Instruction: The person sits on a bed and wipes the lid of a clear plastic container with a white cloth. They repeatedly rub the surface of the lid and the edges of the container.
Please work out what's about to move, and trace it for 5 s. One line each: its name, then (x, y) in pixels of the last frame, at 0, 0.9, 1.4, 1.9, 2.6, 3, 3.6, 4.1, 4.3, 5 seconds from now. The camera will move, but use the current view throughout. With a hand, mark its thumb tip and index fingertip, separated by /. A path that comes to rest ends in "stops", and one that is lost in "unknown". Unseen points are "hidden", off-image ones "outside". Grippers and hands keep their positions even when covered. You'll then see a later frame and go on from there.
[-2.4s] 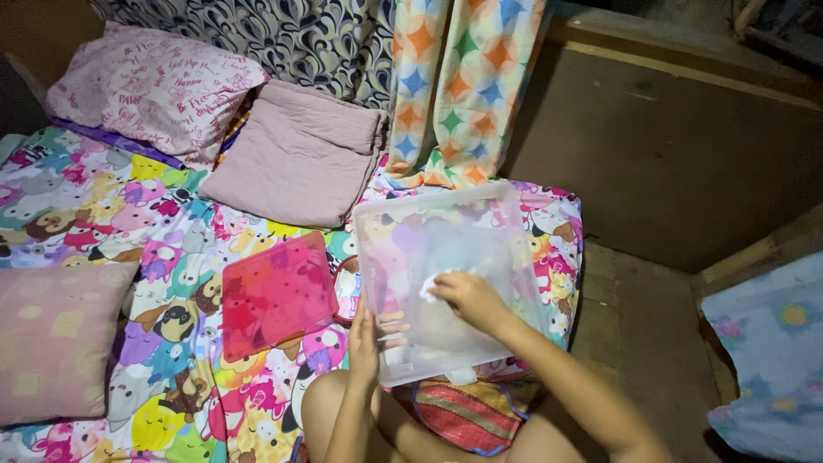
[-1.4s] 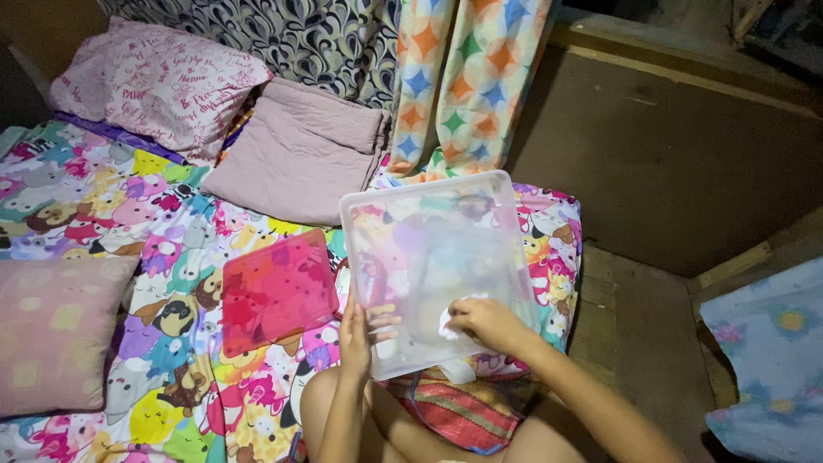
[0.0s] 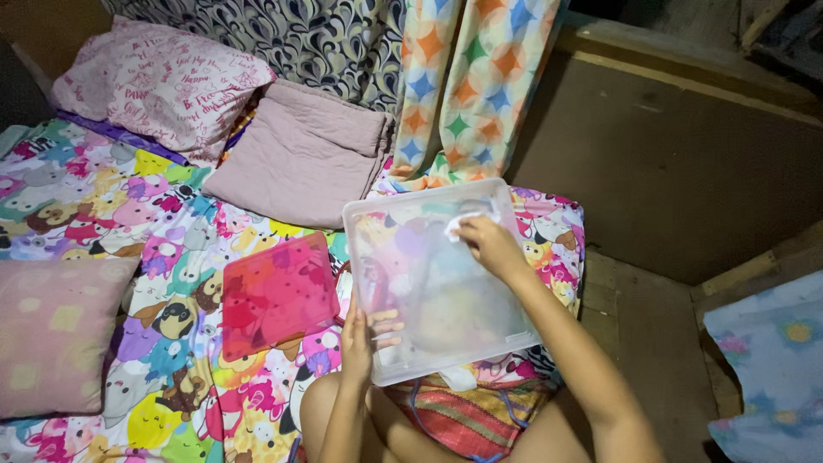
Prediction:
small white cloth: (457, 228) (467, 336) (462, 316) (452, 243) (455, 237) (457, 293) (473, 337) (472, 281) (471, 240) (474, 232)
right hand: (469, 243)/(455, 230) (481, 341)/(468, 339) (475, 321)/(463, 317) (466, 255)/(453, 247) (468, 249)/(455, 240) (472, 302)/(460, 296) (488, 344)/(475, 341) (484, 290)/(472, 286) (483, 251)/(472, 245) (485, 243)/(474, 235)

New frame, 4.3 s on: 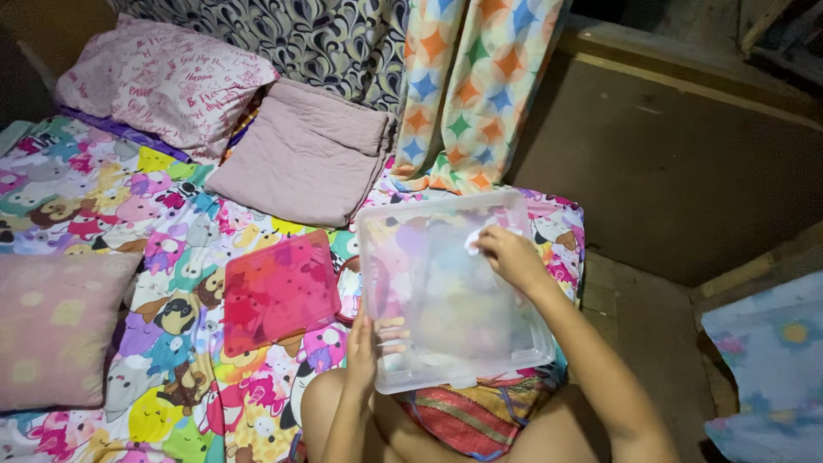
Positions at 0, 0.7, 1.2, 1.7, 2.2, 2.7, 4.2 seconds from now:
clear plastic container lid: (454, 289) (454, 293) (441, 286) (431, 280) (436, 283) (447, 292) (417, 279)
small white cloth: (473, 242) (476, 234) (477, 298) (482, 338) (473, 270) (481, 208) (474, 296)
left hand: (364, 317)/(366, 294) (364, 319)/(363, 295) (356, 316)/(355, 292) (348, 314)/(351, 292) (350, 316)/(353, 292) (358, 320)/(355, 294) (338, 315)/(348, 297)
right hand: (485, 253)/(474, 247) (486, 245)/(476, 236) (486, 306)/(475, 304) (498, 344)/(488, 341) (488, 284)/(475, 276) (487, 219)/(479, 206) (483, 310)/(475, 303)

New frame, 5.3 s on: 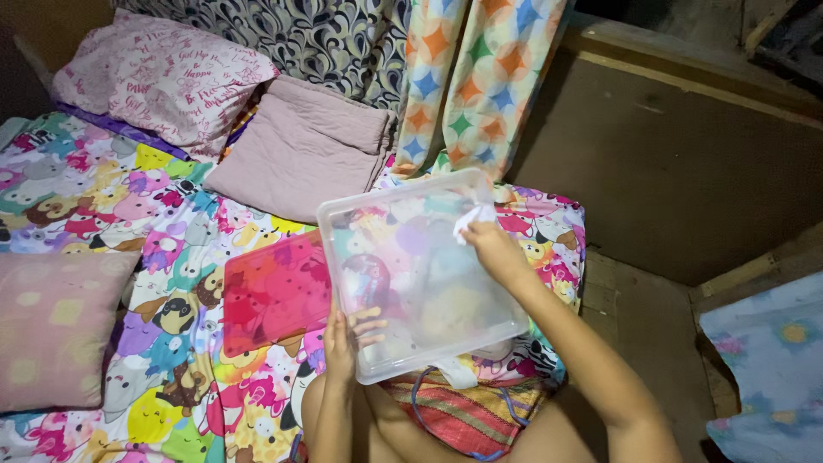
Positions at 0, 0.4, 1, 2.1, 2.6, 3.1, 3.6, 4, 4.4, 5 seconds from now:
clear plastic container lid: (423, 273) (401, 266) (408, 272) (449, 295) (423, 280) (417, 276) (426, 277) (445, 291) (443, 286) (431, 280)
small white cloth: (467, 224) (475, 276) (485, 288) (497, 220) (488, 276) (492, 299) (486, 255) (494, 199) (487, 216) (489, 265)
left hand: (337, 312)/(342, 290) (325, 312)/(322, 289) (331, 316)/(333, 294) (365, 321)/(365, 297) (351, 314)/(346, 291) (348, 313)/(344, 291) (352, 316)/(347, 292) (368, 321)/(365, 296) (367, 318)/(362, 294) (360, 315)/(352, 293)
right hand: (471, 238)/(463, 232) (479, 295)/(474, 291) (492, 308)/(487, 305) (499, 233)/(497, 232) (488, 295)/(485, 293) (494, 317)/(490, 316) (492, 269)/(489, 267) (499, 217)/(498, 216) (494, 226)/(493, 224) (498, 279)/(496, 278)

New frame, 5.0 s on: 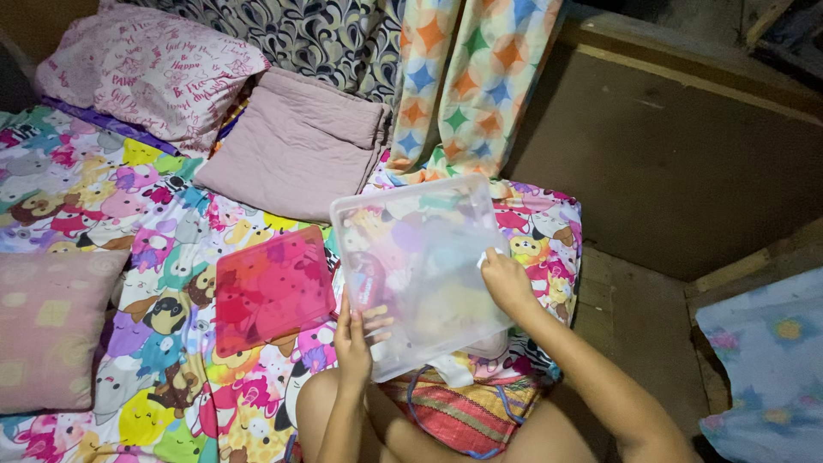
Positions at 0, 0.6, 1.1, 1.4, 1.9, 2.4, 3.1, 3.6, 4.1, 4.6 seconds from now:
clear plastic container lid: (426, 275) (406, 265) (410, 266) (409, 262) (413, 252) (420, 257) (419, 260) (419, 262) (427, 266) (441, 264)
small white cloth: (485, 258) (483, 291) (454, 312) (412, 337) (386, 368) (414, 347) (490, 301) (496, 298) (439, 337) (400, 375)
right hand: (494, 273)/(492, 271) (491, 301)/(488, 300) (466, 317)/(457, 313) (428, 341)/(417, 339) (394, 366)/(385, 360) (423, 353)/(414, 347) (496, 303)/(493, 299) (502, 306)/(498, 301) (447, 346)/(440, 338) (409, 374)/(400, 369)

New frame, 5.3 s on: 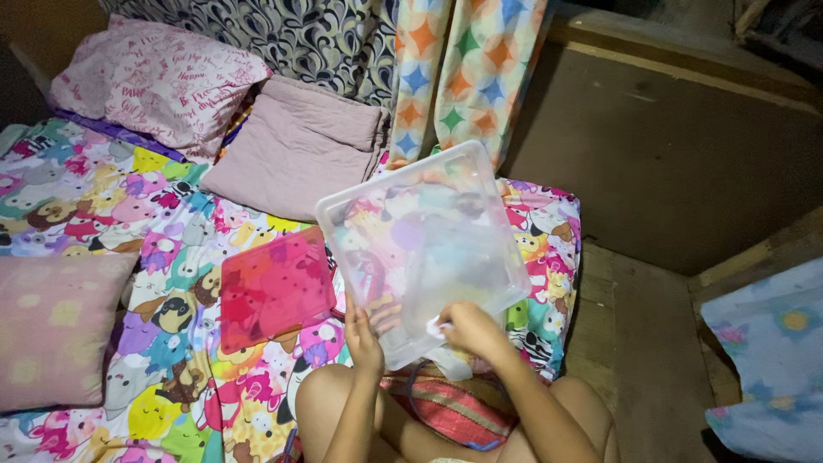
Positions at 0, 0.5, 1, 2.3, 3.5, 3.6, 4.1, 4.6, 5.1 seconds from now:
clear plastic container lid: (424, 253) (419, 247) (426, 248) (448, 251) (458, 263) (450, 256) (425, 245) (423, 247) (436, 254)
small white cloth: (437, 328) (489, 287) (456, 307) (385, 298) (372, 236) (367, 255) (377, 330) (372, 321) (352, 256)
left hand: (359, 308)/(346, 287) (353, 302)/(341, 278) (359, 300)/(349, 276) (374, 299)/(374, 278) (378, 302)/(397, 293) (371, 297)/(387, 287) (350, 294)/(347, 271) (348, 299)/(346, 276) (360, 300)/(373, 286)
right hand: (446, 330)/(437, 322) (500, 288)/(494, 282) (468, 311)/(461, 308) (392, 308)/(385, 291) (379, 246)/(375, 238) (377, 261)/(370, 253) (387, 331)/(376, 328) (379, 330)/(371, 323) (363, 263)/(356, 254)

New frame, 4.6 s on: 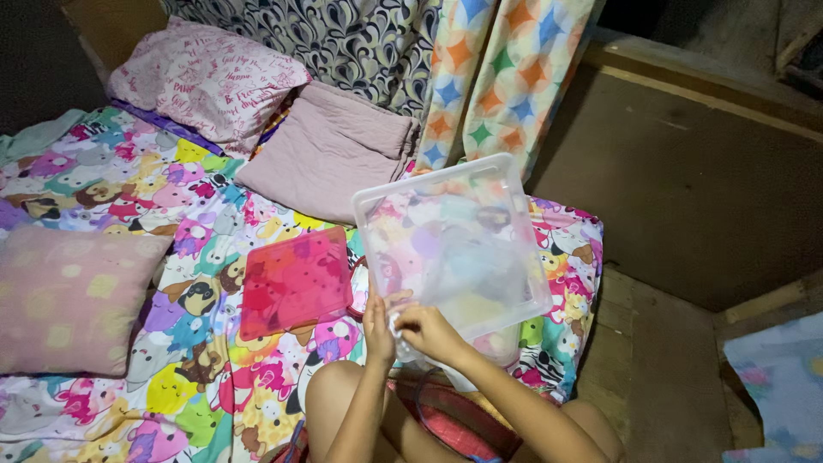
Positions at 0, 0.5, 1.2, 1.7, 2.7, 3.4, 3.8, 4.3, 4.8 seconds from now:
clear plastic container lid: (453, 256) (465, 264) (484, 272) (467, 250) (462, 251) (495, 273) (500, 278) (506, 285) (499, 283)
small white cloth: (397, 323) (384, 258) (397, 219) (392, 272) (389, 288) (403, 227) (407, 226) (414, 216) (441, 212)
left hand: (376, 299)/(376, 277) (387, 301)/(400, 289) (400, 305)/(396, 283) (384, 287)/(386, 268) (381, 292)/(378, 272) (405, 305)/(411, 287) (410, 309)/(406, 286) stops
right hand: (404, 333)/(396, 325) (394, 266)/(388, 256) (400, 226)/(398, 212) (401, 281)/(396, 273) (398, 291)/(391, 285) (409, 236)/(405, 227) (412, 231)/(408, 220) (419, 221)/(417, 214) (445, 215)/(445, 207)

